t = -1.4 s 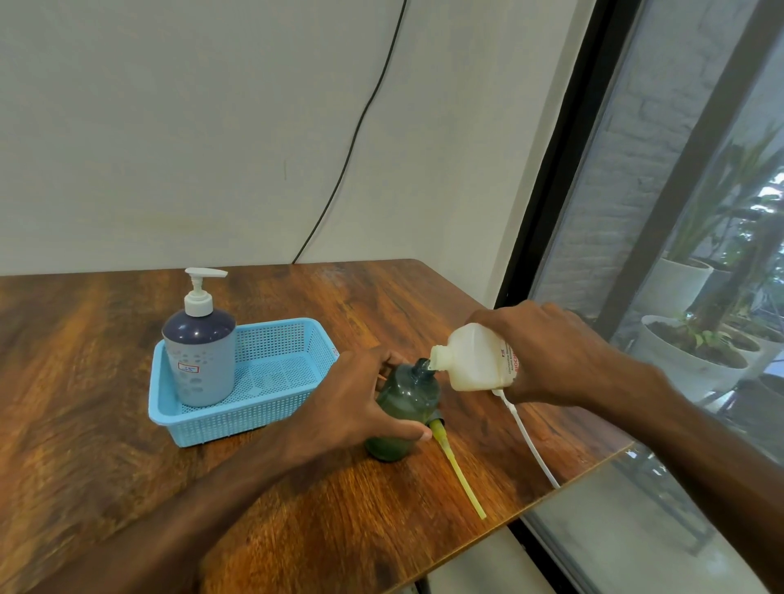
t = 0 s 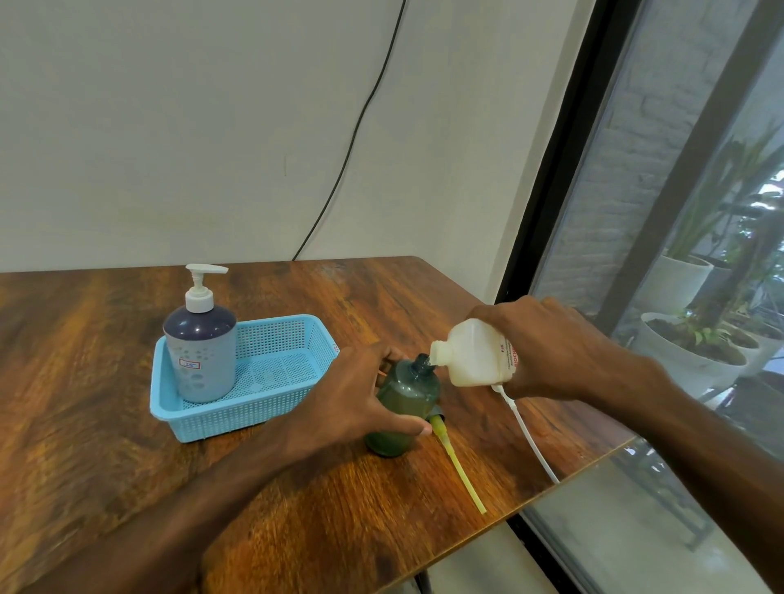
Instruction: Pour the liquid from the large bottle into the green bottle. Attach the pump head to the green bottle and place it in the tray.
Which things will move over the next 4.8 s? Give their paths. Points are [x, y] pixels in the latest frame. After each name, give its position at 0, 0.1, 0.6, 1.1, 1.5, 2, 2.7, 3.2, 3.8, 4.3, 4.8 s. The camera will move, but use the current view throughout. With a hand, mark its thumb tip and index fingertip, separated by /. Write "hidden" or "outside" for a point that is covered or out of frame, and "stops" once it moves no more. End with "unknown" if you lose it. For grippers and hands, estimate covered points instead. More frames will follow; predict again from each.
large translucent white bottle: [490, 352] [489, 352] [485, 371] [478, 367] [480, 357] [472, 356] stops
green bottle: [403, 403] [402, 403] [398, 402] [396, 397] [396, 391] [395, 392] [383, 389] stops
green pump head with yellowish tube: [440, 427] [440, 427] [440, 427] [440, 427] [440, 427] [440, 427] [432, 418] [423, 408] [414, 244] [393, 308] [395, 331]
left hand: [433, 428]/[413, 358] [433, 427]/[413, 358] [427, 419]/[408, 356] [424, 417]/[403, 350] [422, 412]/[403, 348] [420, 412]/[407, 350] [406, 409]/[390, 348] [405, 409]/[381, 342] [405, 409]/[383, 340] [408, 410]/[385, 348] [411, 401]/[394, 349]
right hand: [486, 386]/[460, 314] [485, 387]/[460, 313] [470, 411]/[463, 334] [452, 378]/[486, 333] [448, 364]/[489, 329] [487, 370]/[527, 340] [415, 419]/[415, 390] [419, 411]/[415, 390] [416, 248]/[417, 210] [391, 315]/[387, 286] [380, 349]/[396, 318]

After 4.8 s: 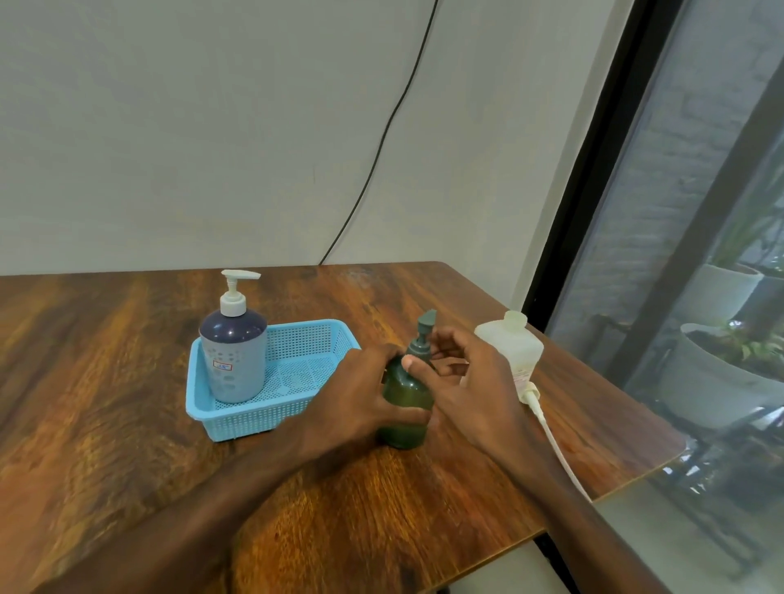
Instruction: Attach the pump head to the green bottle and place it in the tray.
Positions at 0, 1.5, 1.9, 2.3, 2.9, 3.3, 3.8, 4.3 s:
green bottle: [407, 398] [425, 396] stops
left hand: [436, 414]/[420, 360] [429, 367]/[422, 326] [458, 376]/[438, 322] [425, 370]/[426, 326] [426, 370]/[437, 338] [433, 367]/[429, 327] [443, 365]/[424, 334] [444, 366]/[430, 335]
right hand: [406, 361]/[422, 329] [393, 403]/[414, 355] [401, 404]/[413, 369] [395, 406]/[413, 360] [397, 406]/[414, 360] [395, 403]/[417, 354] [396, 405]/[414, 360] [398, 406]/[415, 363]

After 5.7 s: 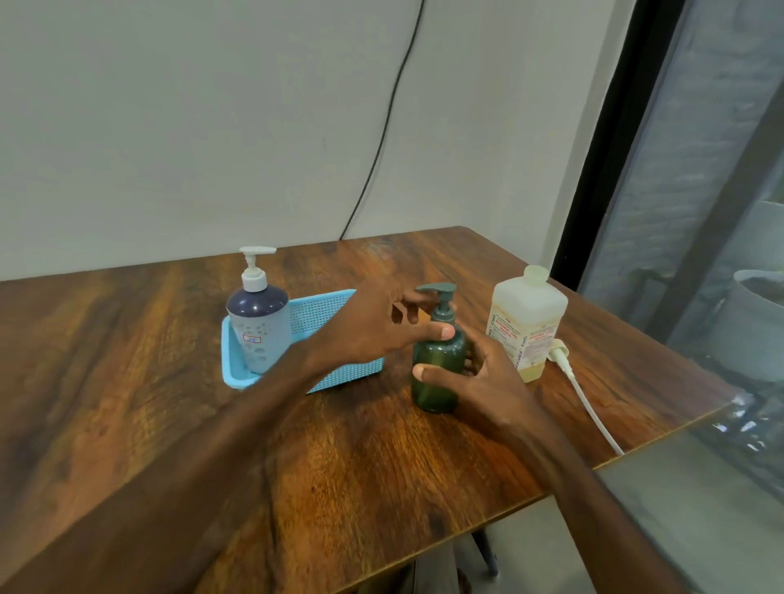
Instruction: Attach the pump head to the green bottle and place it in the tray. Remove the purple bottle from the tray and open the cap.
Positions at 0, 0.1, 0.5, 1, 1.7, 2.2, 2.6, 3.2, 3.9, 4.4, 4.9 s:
green bottle: [439, 364] [439, 365] [426, 361] [346, 278] [348, 309] stops
green pump head with yellowish tube: [443, 307] [445, 309] [427, 306] [353, 217] [344, 265] stops
purple bottle with pale label: [261, 328] [261, 328] [261, 328] [261, 328] [261, 328] [261, 328] [263, 316] [420, 334] [433, 385] stops
white pump head with clear tube: [254, 271] [254, 271] [254, 271] [254, 271] [254, 271] [254, 271] [256, 257] [427, 262] [438, 317] stops
left hand: [445, 325]/[448, 306] [430, 312]/[435, 308] [359, 358]/[362, 336] [358, 362]/[356, 352] [357, 367]/[346, 372] [339, 380]/[342, 368] [347, 370]/[341, 374] [358, 354]/[361, 330] [446, 329]/[461, 317] [459, 334]/[448, 322] [489, 320]/[446, 320]
right hand: [416, 371]/[437, 318] [414, 373]/[439, 308] [402, 354]/[414, 315] [323, 261]/[340, 242] [328, 296]/[351, 265] [238, 333]/[279, 282] [242, 317]/[270, 269] [407, 345]/[439, 276] [416, 396]/[434, 339] stops

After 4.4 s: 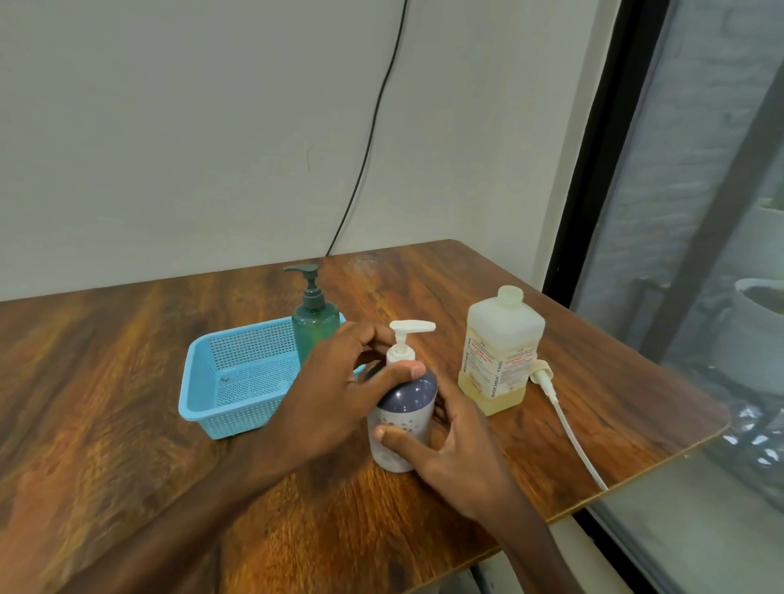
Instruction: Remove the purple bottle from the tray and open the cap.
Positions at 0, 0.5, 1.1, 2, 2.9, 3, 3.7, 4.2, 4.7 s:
white pump head with clear tube: [402, 344] [401, 339] [401, 347] [401, 344] [403, 342] [402, 342] [403, 332] [389, 294] [292, 228]
left hand: [419, 364]/[410, 349] [456, 346]/[414, 345] [400, 367]/[405, 341] [415, 365]/[431, 352] [441, 361]/[438, 352] [431, 363]/[432, 352] [418, 343]/[410, 324] [408, 304]/[401, 293] [298, 213]/[307, 223]

